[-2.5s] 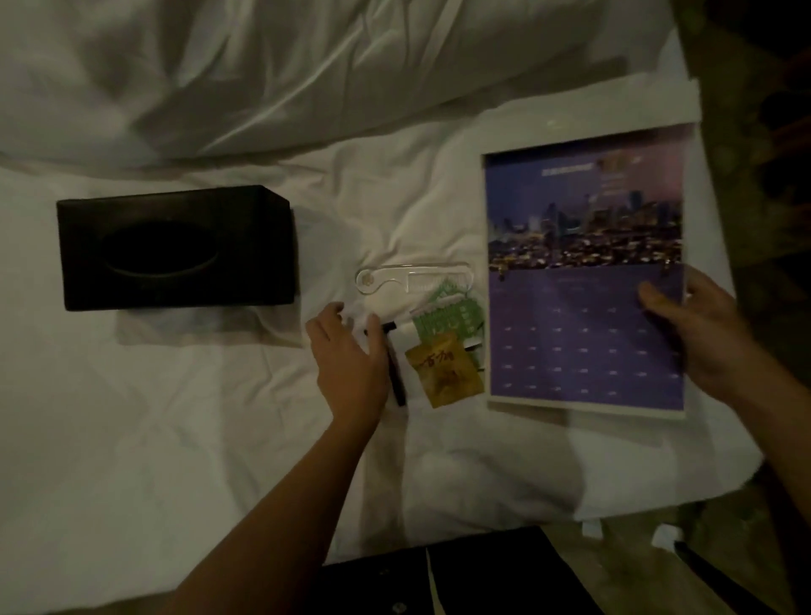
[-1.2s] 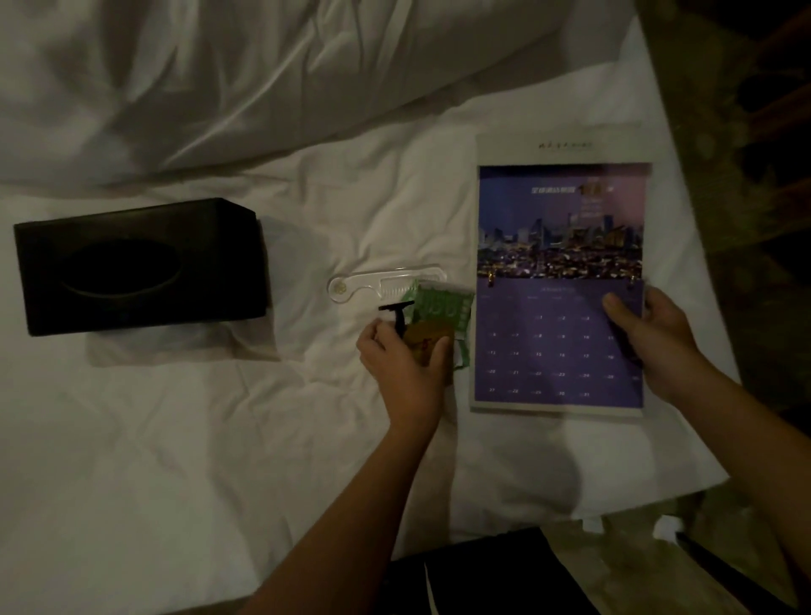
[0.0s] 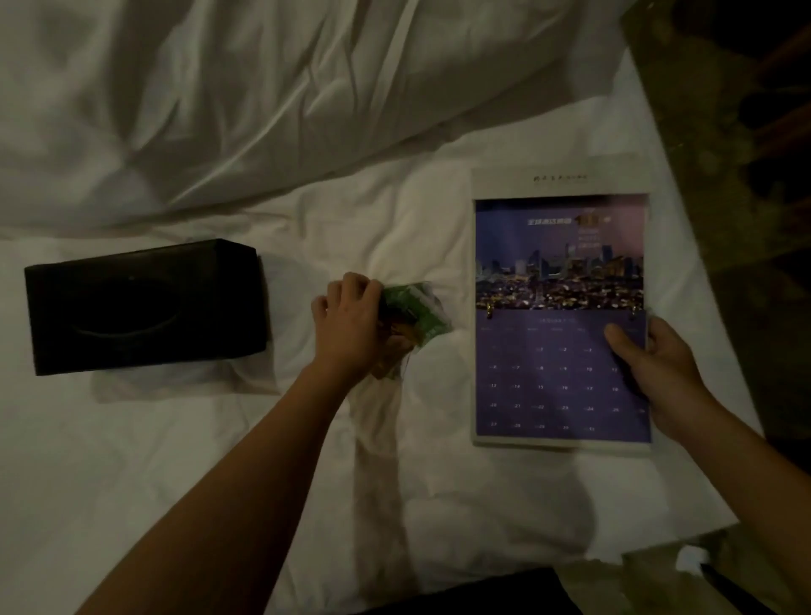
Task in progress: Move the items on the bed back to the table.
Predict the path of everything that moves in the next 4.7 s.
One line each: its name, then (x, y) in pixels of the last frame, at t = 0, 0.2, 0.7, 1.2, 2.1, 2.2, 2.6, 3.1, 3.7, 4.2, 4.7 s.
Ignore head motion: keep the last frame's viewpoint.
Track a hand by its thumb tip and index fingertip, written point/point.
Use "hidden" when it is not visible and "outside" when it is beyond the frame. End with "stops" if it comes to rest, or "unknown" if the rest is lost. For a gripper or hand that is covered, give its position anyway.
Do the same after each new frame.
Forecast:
purple desk calendar: (561, 306) (561, 306) (567, 349) (616, 554) hidden hidden outside outside outside outside outside
black disposable razor: hidden hidden (363, 327) (256, 591) hidden hidden hidden hidden outside outside hidden
bunch of yellow and green sachets: (405, 323) (405, 324) (398, 356) outside hidden hidden hidden hidden outside outside hidden
left hand: (406, 338)/(378, 290) (407, 336)/(380, 307) (410, 345)/(389, 322) outside/(348, 545) unknown
right hand: (601, 322)/(609, 314) (614, 306)/(615, 312) (645, 379)/(630, 422) outside unknown

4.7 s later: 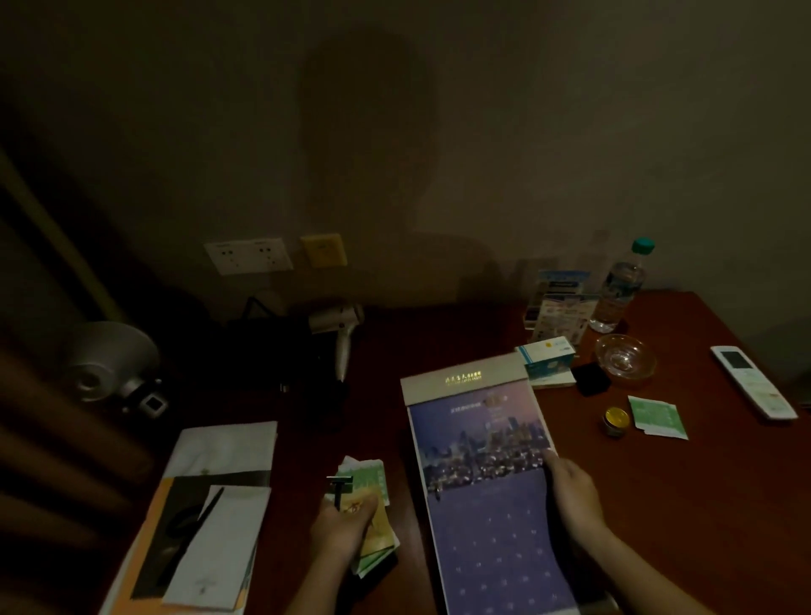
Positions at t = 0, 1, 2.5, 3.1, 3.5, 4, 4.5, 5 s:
purple desk calendar: (488, 479) (471, 429) (442, 310) (430, 307) stops
clear plastic comb: hidden hidden hidden hidden hidden (659, 473) (645, 495) (645, 495)
black disposable razor: (338, 495) (328, 475) (345, 372) (457, 432) (589, 473) (650, 473) (603, 483) (605, 482)
bunch of yellow and green sachets: (369, 515) (362, 491) (375, 391) (480, 462) (610, 507) (739, 524) (726, 522) (768, 481)
left hand: (374, 496)/(355, 500) (366, 476)/(347, 474) (375, 371)/(353, 364) (487, 455)/(477, 437) (637, 496)/(599, 485) (651, 474)/(663, 478) (610, 489)/(603, 479) (610, 493)/(605, 484)
right hand: (545, 453)/(530, 472) (551, 378)/(523, 365) (488, 247)/(481, 273) (652, 458)/(634, 464) (771, 511)/(749, 524) (774, 514)/(777, 517) (743, 538)/(713, 448) (766, 478)/(778, 465)

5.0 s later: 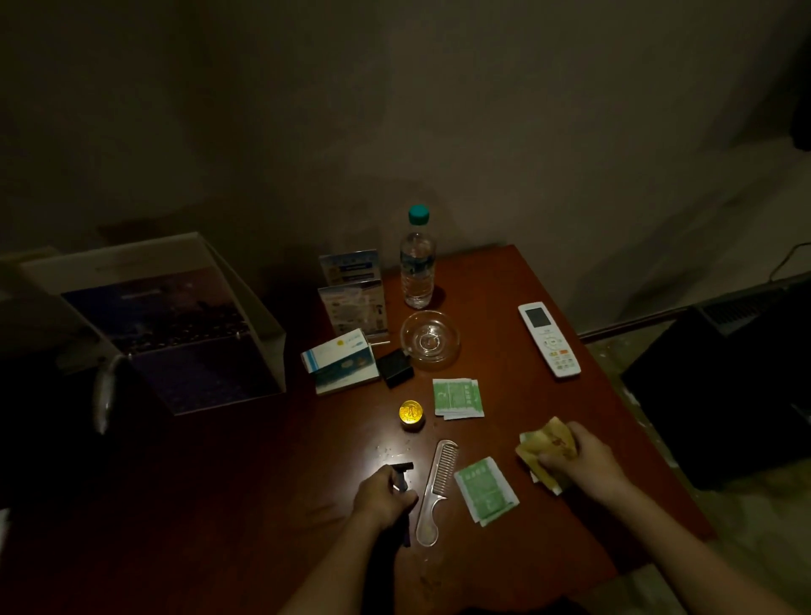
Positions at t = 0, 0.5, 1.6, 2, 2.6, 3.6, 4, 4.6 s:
clear plastic comb: (437, 491) (437, 491) (437, 491) (443, 512) (531, 398) (521, 368) (523, 375) (523, 375)
black disposable razor: (402, 484) (400, 484) (402, 484) (401, 484) (401, 480) (378, 422) stops
bunch of yellow and green sachets: (542, 453) (489, 503) (458, 394) stops
left hand: (410, 493)/(398, 489) (410, 493)/(397, 488) (411, 495)/(399, 489) (412, 493)/(401, 485) (411, 487)/(401, 484) (370, 424)/(367, 422) (384, 433)/(384, 426) (468, 502)/(466, 492)
right hand: (535, 455)/(547, 438) (494, 513)/(476, 459) (468, 396)/(487, 369) (458, 510)/(449, 493) (525, 412)/(543, 412) (508, 399)/(514, 394) (503, 406)/(511, 392) (572, 546)/(587, 530)

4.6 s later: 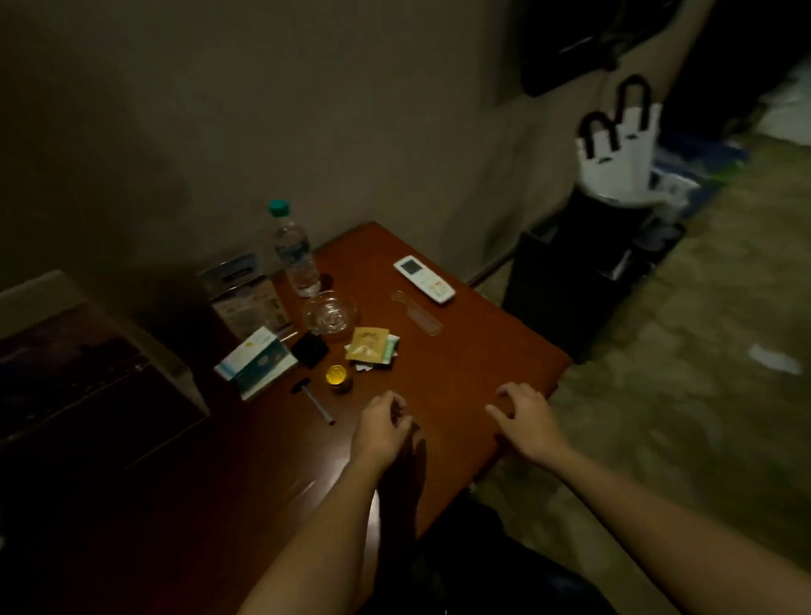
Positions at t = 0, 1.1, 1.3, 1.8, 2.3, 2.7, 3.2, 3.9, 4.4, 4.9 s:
left hand: (408, 414)/(403, 407) outside outside outside outside outside outside outside outside outside
right hand: (486, 401)/(494, 389) outside outside outside unknown

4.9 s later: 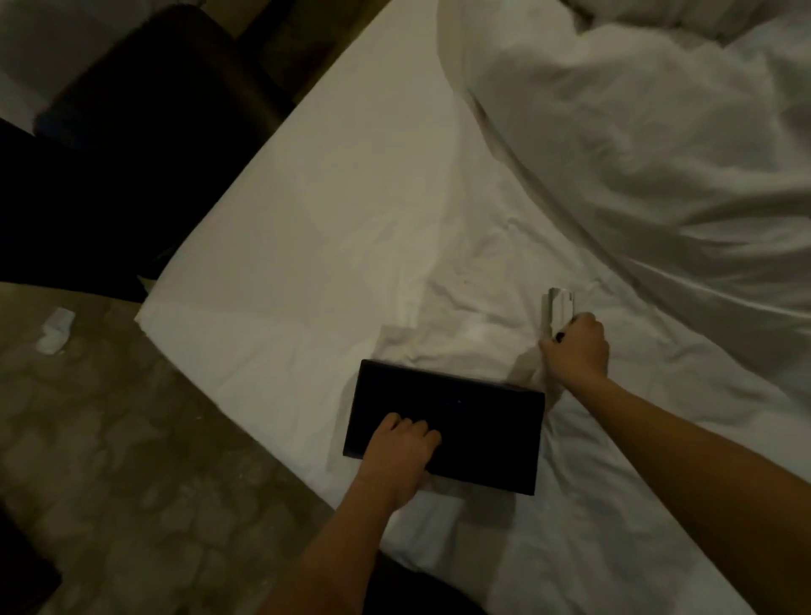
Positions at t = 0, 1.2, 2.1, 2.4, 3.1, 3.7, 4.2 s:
black tissue box: (446, 425) outside outside outside outside outside hidden
small silver lighter: (559, 314) outside outside outside hidden hidden hidden
left hand: (423, 455)/(432, 426) outside outside outside outside outside unknown
right hand: (542, 339)/(571, 331) outside outside outside unknown

